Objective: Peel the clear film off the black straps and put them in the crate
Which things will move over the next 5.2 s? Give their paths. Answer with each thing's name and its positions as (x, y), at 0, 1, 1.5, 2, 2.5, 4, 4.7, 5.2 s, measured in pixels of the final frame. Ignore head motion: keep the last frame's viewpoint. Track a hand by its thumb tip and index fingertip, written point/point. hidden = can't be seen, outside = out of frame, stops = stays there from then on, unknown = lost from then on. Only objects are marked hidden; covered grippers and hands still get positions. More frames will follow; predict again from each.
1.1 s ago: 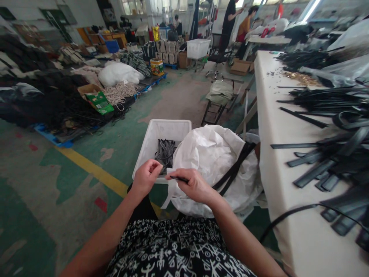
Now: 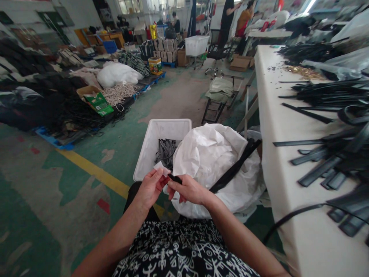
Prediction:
black strap: (176, 180) (166, 165) (169, 165) (170, 169) (173, 172) (170, 146) hidden hidden
black strap: (235, 169) (239, 161) (235, 166) (237, 163) (236, 165) (238, 166) (237, 166) (243, 164)
clear film sleeve: (161, 168) (127, 144) (140, 139) (152, 155) (157, 160) (172, 153) hidden hidden
left hand: (163, 170)/(166, 172) (147, 153)/(146, 154) (160, 160)/(160, 161) (159, 160)/(158, 162) (163, 164)/(162, 166) (175, 135)/(172, 136) (185, 186)/(191, 187) (199, 175)/(209, 177)
right hand: (168, 183)/(169, 193) (176, 172)/(181, 181) (176, 171)/(179, 178) (178, 174)/(182, 181) (181, 176)/(186, 184) (220, 170)/(219, 174) (212, 165)/(210, 170) (215, 166)/(207, 171)

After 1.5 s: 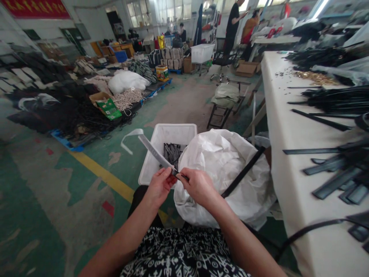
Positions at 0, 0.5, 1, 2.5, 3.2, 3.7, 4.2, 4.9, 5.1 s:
black strap: (174, 171) (175, 174) (178, 178) (175, 151) hidden hidden hidden hidden hidden
black strap: (242, 174) (244, 171) (243, 173) (245, 174) (244, 174) (251, 173) (248, 173) (242, 175) (238, 181)
clear film sleeve: (147, 144) (158, 160) (163, 165) (177, 158) hidden hidden hidden hidden hidden
clear film sleeve: hidden hidden hidden hidden hidden (210, 187) (195, 182) (188, 176) (185, 178)
left hand: (166, 165)/(165, 166) (165, 165)/(163, 167) (169, 169)/(167, 171) (180, 140)/(177, 142) (191, 192)/(197, 194) (205, 182)/(215, 185) (202, 195)/(197, 176) (183, 181)/(181, 182) (185, 182)/(185, 180)
right hand: (181, 177)/(185, 184) (183, 179)/(187, 187) (187, 182)/(191, 190) (226, 177)/(226, 182) (218, 172)/(215, 177) (222, 173)/(213, 179) (203, 170)/(199, 174) (201, 177)/(196, 171) (191, 193)/(187, 193)

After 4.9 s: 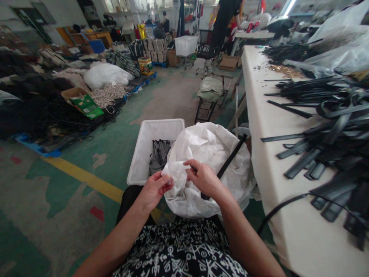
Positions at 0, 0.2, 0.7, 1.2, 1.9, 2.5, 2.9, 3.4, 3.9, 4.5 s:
black strap: (226, 165) (223, 170) (220, 175) (219, 182) (178, 184) (166, 183) (166, 182) (165, 200) (163, 185) (169, 187)
clear film sleeve: (175, 171) (172, 173) (168, 164) (166, 164) (145, 156) (129, 159) (141, 169) (151, 177) (150, 170) (156, 176)
left hand: (170, 176)/(168, 178) (172, 177)/(173, 175) (158, 170)/(160, 169) (155, 167)/(159, 165) (131, 162)/(134, 160) (144, 172)/(145, 169) (151, 176)/(156, 174) (152, 176)/(153, 175) (150, 175)/(152, 175) (162, 180)/(161, 182)
right hand: (188, 171)/(183, 165) (179, 187)/(175, 187) (178, 182)/(180, 188) (181, 184)/(185, 191) (170, 183)/(174, 187) (164, 182)/(169, 187) (166, 182)/(169, 186) (169, 204)/(174, 206) (171, 186)/(175, 190) (174, 187)/(178, 192)

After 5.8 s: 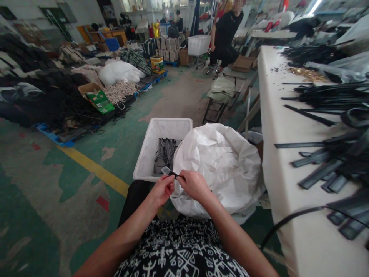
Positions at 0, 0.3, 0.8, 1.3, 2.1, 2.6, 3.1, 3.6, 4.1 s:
black strap: (175, 175) (176, 175) (180, 189) (178, 182) (176, 139) hidden hidden hidden hidden
clear film sleeve: (166, 171) (169, 169) (171, 181) (172, 177) (171, 136) hidden hidden hidden hidden
left hand: (171, 175)/(168, 175) (168, 171)/(170, 175) (171, 179)/(172, 182) (176, 182)/(175, 183) (179, 139)/(174, 139) (184, 165)/(182, 164) (159, 259)/(177, 251) (194, 187)/(190, 190) (205, 183)/(208, 189)
right hand: (181, 178)/(184, 182) (183, 180)/(185, 184) (187, 192)/(191, 198) (182, 187)/(185, 192) (227, 168)/(225, 172) (212, 173)/(212, 175) (199, 183)/(200, 187) (201, 179)/(203, 186) (206, 170)/(202, 177)

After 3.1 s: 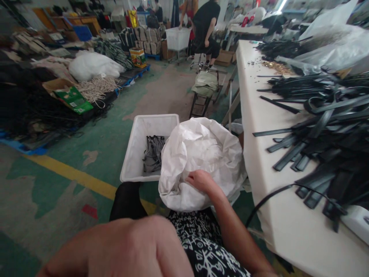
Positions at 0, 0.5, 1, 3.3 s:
left hand: (138, 268)/(160, 254) (181, 182)/(179, 186) (190, 177)/(194, 182) unknown
right hand: (187, 177)/(189, 181) (189, 173)/(191, 179) (191, 164)/(187, 172) outside/(359, 123)

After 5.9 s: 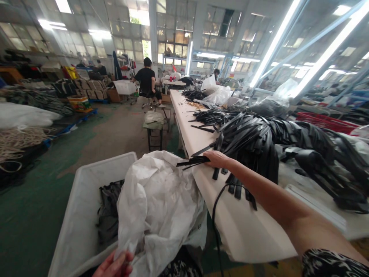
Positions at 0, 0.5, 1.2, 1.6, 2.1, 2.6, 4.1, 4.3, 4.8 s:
bundle of black straps: (206, 159) (198, 156) (128, 223) (110, 248) (112, 257) (127, 242) (142, 240) (141, 240) (137, 238)
clear film sleeve: hidden hidden (27, 260) outside (62, 254) (80, 242) (92, 245) (93, 243) (92, 250)
right hand: (206, 162)/(205, 161) (191, 160)/(193, 157) (109, 229)/(119, 244) (72, 253)/(85, 274) (88, 251)/outside (110, 248)/(111, 254) (130, 249)/(136, 250) (129, 245)/(136, 247) (126, 241)/(132, 242)

